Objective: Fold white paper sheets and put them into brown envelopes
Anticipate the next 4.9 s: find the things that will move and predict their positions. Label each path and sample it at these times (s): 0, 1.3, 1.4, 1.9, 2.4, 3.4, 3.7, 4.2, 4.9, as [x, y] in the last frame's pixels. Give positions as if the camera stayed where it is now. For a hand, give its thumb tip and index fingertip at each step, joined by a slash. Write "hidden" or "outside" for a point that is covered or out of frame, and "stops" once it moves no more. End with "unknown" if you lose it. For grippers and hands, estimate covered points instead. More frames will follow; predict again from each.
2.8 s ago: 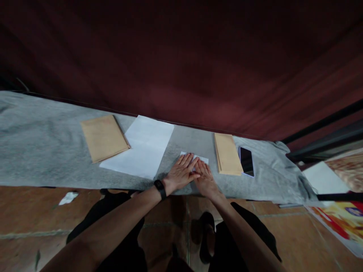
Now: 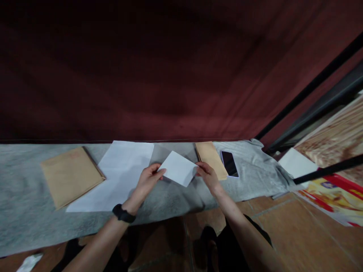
folded white paper: [179, 168] [180, 188] [180, 188] [179, 187] [179, 186] [178, 187] [178, 187] [176, 190] [183, 176]
left hand: [166, 169]/[164, 173] [171, 176]/[173, 178] [171, 176]/[172, 178] [178, 181]/[178, 174] [182, 191]/[176, 175] unknown
right hand: [196, 167]/[196, 166] [189, 176]/[188, 170] [190, 177]/[189, 169] [181, 189]/[182, 176] [186, 189]/[189, 176] [188, 202]/[191, 185] [187, 201]/[190, 188] [183, 202]/[184, 184] [190, 177]/[188, 176]

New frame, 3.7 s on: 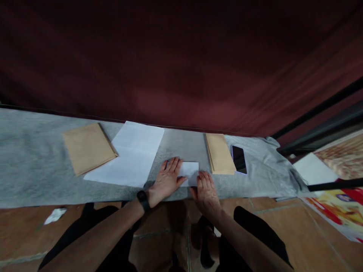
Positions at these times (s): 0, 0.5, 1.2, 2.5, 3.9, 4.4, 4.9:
folded white paper: [184, 174] [182, 176] [191, 164] [185, 172] [183, 173] [185, 172] [187, 171]
left hand: [185, 176]/[182, 162] [178, 164]/[180, 163] [181, 167]/[180, 166] [176, 169]/[181, 167] [188, 185]/[192, 174] [188, 182]/[191, 170] [188, 175]/[184, 161]
right hand: [192, 188]/[195, 177] [188, 188]/[190, 171] [198, 165]/[195, 165] [197, 173]/[198, 176] [196, 170]/[197, 172] [196, 168]/[198, 172] [197, 167]/[199, 171]

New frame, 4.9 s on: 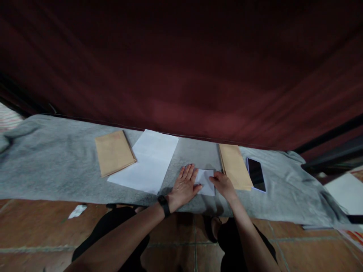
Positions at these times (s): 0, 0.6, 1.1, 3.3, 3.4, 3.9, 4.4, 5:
brown envelope: [114, 153] [114, 153] [114, 153] [180, 151] [183, 153] [189, 153] [189, 167] [188, 171]
left hand: [201, 186]/[197, 171] [197, 183]/[196, 170] [191, 183]/[190, 169] [180, 164]/[176, 160] [182, 165]/[177, 161] [189, 166]/[186, 165] [194, 185]/[199, 162] [191, 185]/[200, 163]
right hand: [210, 178]/[212, 182] [199, 177]/[198, 168] [196, 181]/[196, 170] unknown

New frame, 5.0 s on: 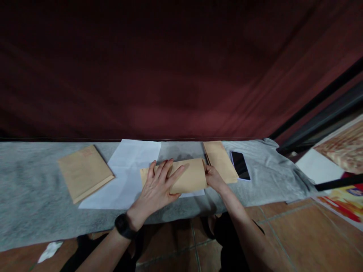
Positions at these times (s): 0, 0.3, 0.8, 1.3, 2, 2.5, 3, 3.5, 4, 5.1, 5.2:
folded white paper: [192, 193] [192, 193] [192, 193] [192, 193] [192, 183] [207, 164] [202, 168] [202, 168] [205, 166] hidden hidden
brown envelope: [174, 177] [177, 176] [170, 173] [168, 174] [152, 170] [153, 170] [152, 169] [156, 169] [171, 174] [184, 164] [185, 163]
left hand: [178, 191]/[183, 167] [179, 192]/[185, 169] [168, 185]/[172, 161] [166, 183]/[171, 161] [153, 181]/[155, 158] [155, 183]/[156, 158] [154, 182]/[156, 157] [157, 182]/[161, 159] [170, 186]/[175, 163] [172, 174]/[165, 155] [170, 172]/[162, 155]
right hand: [194, 176]/[192, 175] [196, 172]/[194, 171] [204, 166]/[203, 170] [202, 169]/[198, 165] [199, 179]/[203, 179] [212, 165]/[211, 163] [207, 166]/[208, 171] [205, 166]/[205, 171] [194, 169]/[191, 176] [200, 168]/[199, 166] [201, 167]/[200, 165]

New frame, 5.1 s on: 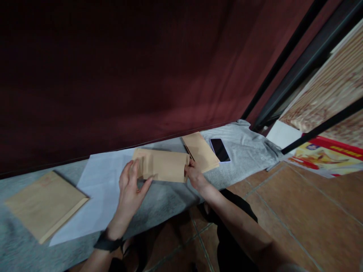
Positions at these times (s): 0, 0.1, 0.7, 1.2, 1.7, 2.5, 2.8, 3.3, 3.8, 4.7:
left hand: [151, 178]/[139, 161] [149, 177]/[135, 162] [166, 176]/[162, 174] [164, 175]/[161, 170] unknown
right hand: [179, 164]/[179, 162] [180, 163]/[180, 161] [177, 167]/[178, 164] [180, 173]/[178, 168] [179, 178]/[177, 174] [171, 185]/[170, 174] [170, 184]/[168, 172] [171, 186]/[169, 174] [178, 187]/[172, 177] [168, 211]/[164, 194]

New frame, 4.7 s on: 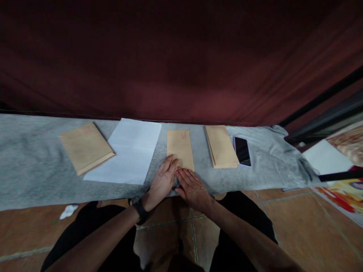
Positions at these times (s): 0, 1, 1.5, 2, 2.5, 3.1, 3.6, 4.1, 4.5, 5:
brown envelope: [180, 152] [180, 148] [187, 145] [181, 150] stops
left hand: [173, 171]/[178, 161] [176, 168]/[171, 158] [182, 160]/[176, 149] [173, 166]/[173, 152] [190, 157]/[192, 149] [191, 144]/[192, 136] [188, 167]/[191, 156] [191, 187]/[192, 170] [188, 191]/[188, 172] [180, 190]/[180, 171]
right hand: [177, 189]/[176, 173] [182, 176]/[184, 168] [193, 160]/[191, 166] [186, 172]/[183, 160] [181, 177]/[183, 164] [183, 175]/[184, 161] [196, 165]/[190, 162] [195, 166]/[190, 160] [183, 177]/[182, 163] [185, 180]/[190, 165]

